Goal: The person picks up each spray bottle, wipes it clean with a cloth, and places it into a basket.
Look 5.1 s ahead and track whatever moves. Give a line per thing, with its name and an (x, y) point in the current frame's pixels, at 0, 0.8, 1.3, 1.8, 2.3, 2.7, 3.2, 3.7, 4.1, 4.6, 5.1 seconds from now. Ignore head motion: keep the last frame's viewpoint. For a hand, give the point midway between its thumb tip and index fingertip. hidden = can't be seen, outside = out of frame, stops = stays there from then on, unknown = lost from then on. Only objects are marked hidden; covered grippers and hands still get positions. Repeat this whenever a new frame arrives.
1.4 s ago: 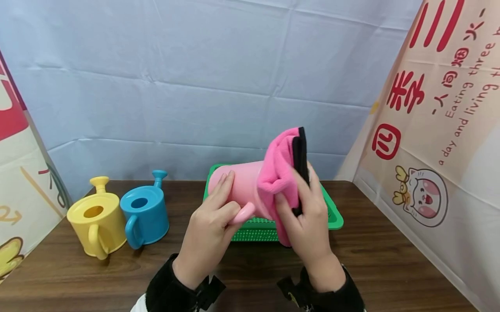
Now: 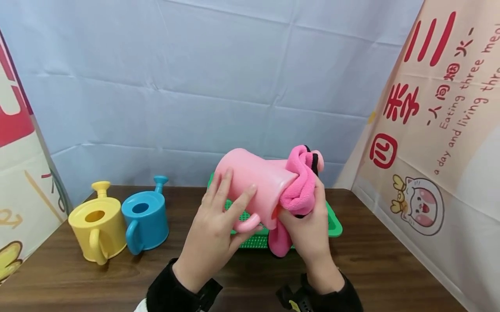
pink watering can: (255, 185) (265, 192) (267, 197) (246, 190) (264, 206) (248, 193) (263, 207) (248, 192) (258, 199) (259, 199) (264, 201)
pink cloth with black trim: (298, 189) (304, 187) (304, 182) (287, 183) (320, 174) (292, 187) (307, 177) (300, 200) (309, 203) (303, 210) (317, 198)
left hand: (261, 208) (246, 198) (254, 204) (225, 182) (238, 190) (224, 183) (241, 193) (221, 182) (236, 189) (238, 191) (242, 190)
right hand: (297, 185) (304, 182) (309, 178) (287, 184) (325, 178) (294, 188) (310, 178) (303, 185) (321, 177) (307, 185) (329, 178)

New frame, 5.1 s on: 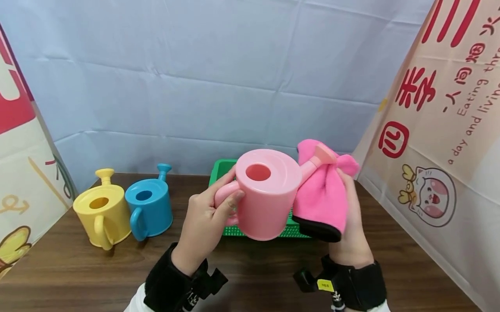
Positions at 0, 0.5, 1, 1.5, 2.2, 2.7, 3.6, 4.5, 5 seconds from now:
pink watering can: (266, 193) (260, 186) (265, 186) (264, 193) (264, 200) (272, 203) (257, 195) (281, 222) (256, 191)
pink cloth with black trim: (322, 191) (303, 208) (306, 209) (328, 191) (330, 178) (338, 174) (298, 200) (309, 204) (298, 207)
left hand: (244, 181) (237, 177) (241, 182) (240, 181) (242, 191) (251, 205) (254, 224) (272, 247) (240, 211)
right hand: (335, 169) (303, 180) (308, 180) (342, 168) (333, 167) (338, 167) (295, 198) (301, 191) (291, 209)

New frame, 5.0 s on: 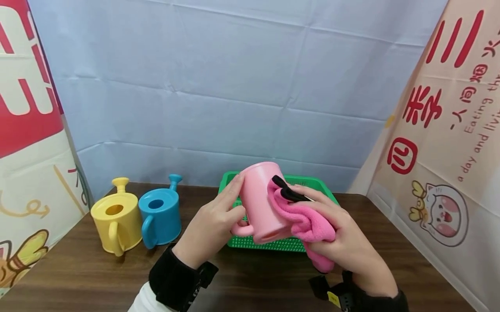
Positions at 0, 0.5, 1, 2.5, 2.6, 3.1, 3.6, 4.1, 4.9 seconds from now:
pink watering can: (264, 203) (271, 202) (270, 211) (272, 195) (268, 192) (260, 185) (262, 188) (267, 191) (277, 203)
pink cloth with black trim: (305, 218) (313, 211) (299, 210) (287, 225) (284, 227) (275, 223) (303, 213) (320, 206) (287, 221)
left hand: (248, 221) (254, 222) (256, 227) (265, 228) (259, 221) (252, 214) (252, 215) (253, 215) (267, 228)
right hand: (298, 220) (312, 193) (296, 206) (276, 231) (275, 232) (272, 227) (303, 206) (324, 189) (277, 223)

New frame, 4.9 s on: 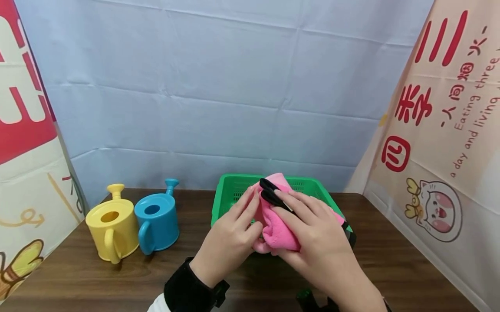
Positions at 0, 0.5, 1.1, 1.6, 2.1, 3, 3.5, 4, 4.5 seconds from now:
pink watering can: (273, 204) (267, 218) (288, 225) (272, 234) (290, 222) (253, 191) (245, 189) (266, 186) (257, 184)
pink cloth with black trim: (283, 221) (281, 213) (312, 210) (281, 215) (315, 203) (284, 183) (269, 198) (298, 185) (281, 184)
left hand: (264, 229) (270, 233) (276, 243) (274, 233) (275, 239) (253, 221) (250, 221) (260, 204) (267, 222)
right hand: (273, 223) (275, 216) (306, 194) (275, 212) (311, 192) (280, 190) (269, 204) (294, 185) (279, 190)

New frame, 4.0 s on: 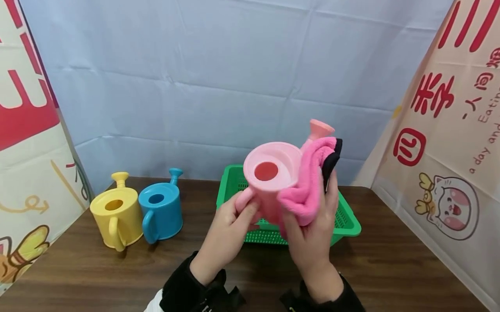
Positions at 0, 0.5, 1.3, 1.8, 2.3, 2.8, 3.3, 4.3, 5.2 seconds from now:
pink watering can: (273, 180) (265, 173) (265, 174) (282, 167) (276, 154) (280, 160) (302, 180) (326, 197) (316, 208)
pink cloth with black trim: (310, 180) (290, 178) (291, 180) (319, 198) (325, 194) (331, 192) (366, 185) (380, 186) (334, 190)
left hand: (267, 199) (274, 217) (267, 220) (273, 208) (260, 203) (266, 200) (290, 210) (309, 209) (263, 205)
right hand: (305, 181) (288, 184) (292, 183) (325, 174) unknown

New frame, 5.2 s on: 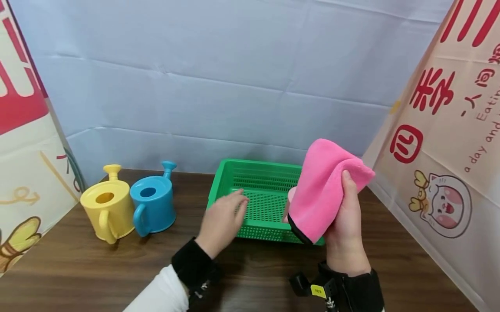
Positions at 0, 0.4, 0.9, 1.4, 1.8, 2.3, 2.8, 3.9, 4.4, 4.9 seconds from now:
pink cloth with black trim: (324, 189) (304, 195) (302, 197) (299, 200) (295, 202) (251, 195) (296, 199) (290, 203) (261, 196) (298, 204)
blue watering can: (153, 204) (153, 204) (154, 203) (156, 201) (172, 175) (224, 172) (254, 207) (252, 213) (237, 195) (257, 219)
left hand: (253, 201) (175, 188) (149, 192) (153, 204) (168, 183) (224, 186) (241, 206) (242, 211) (239, 205) (245, 216)
right hand: (345, 168) (319, 177) (315, 180) (314, 180) (302, 188) (256, 199) (291, 196) (290, 194) (263, 199) (300, 197)

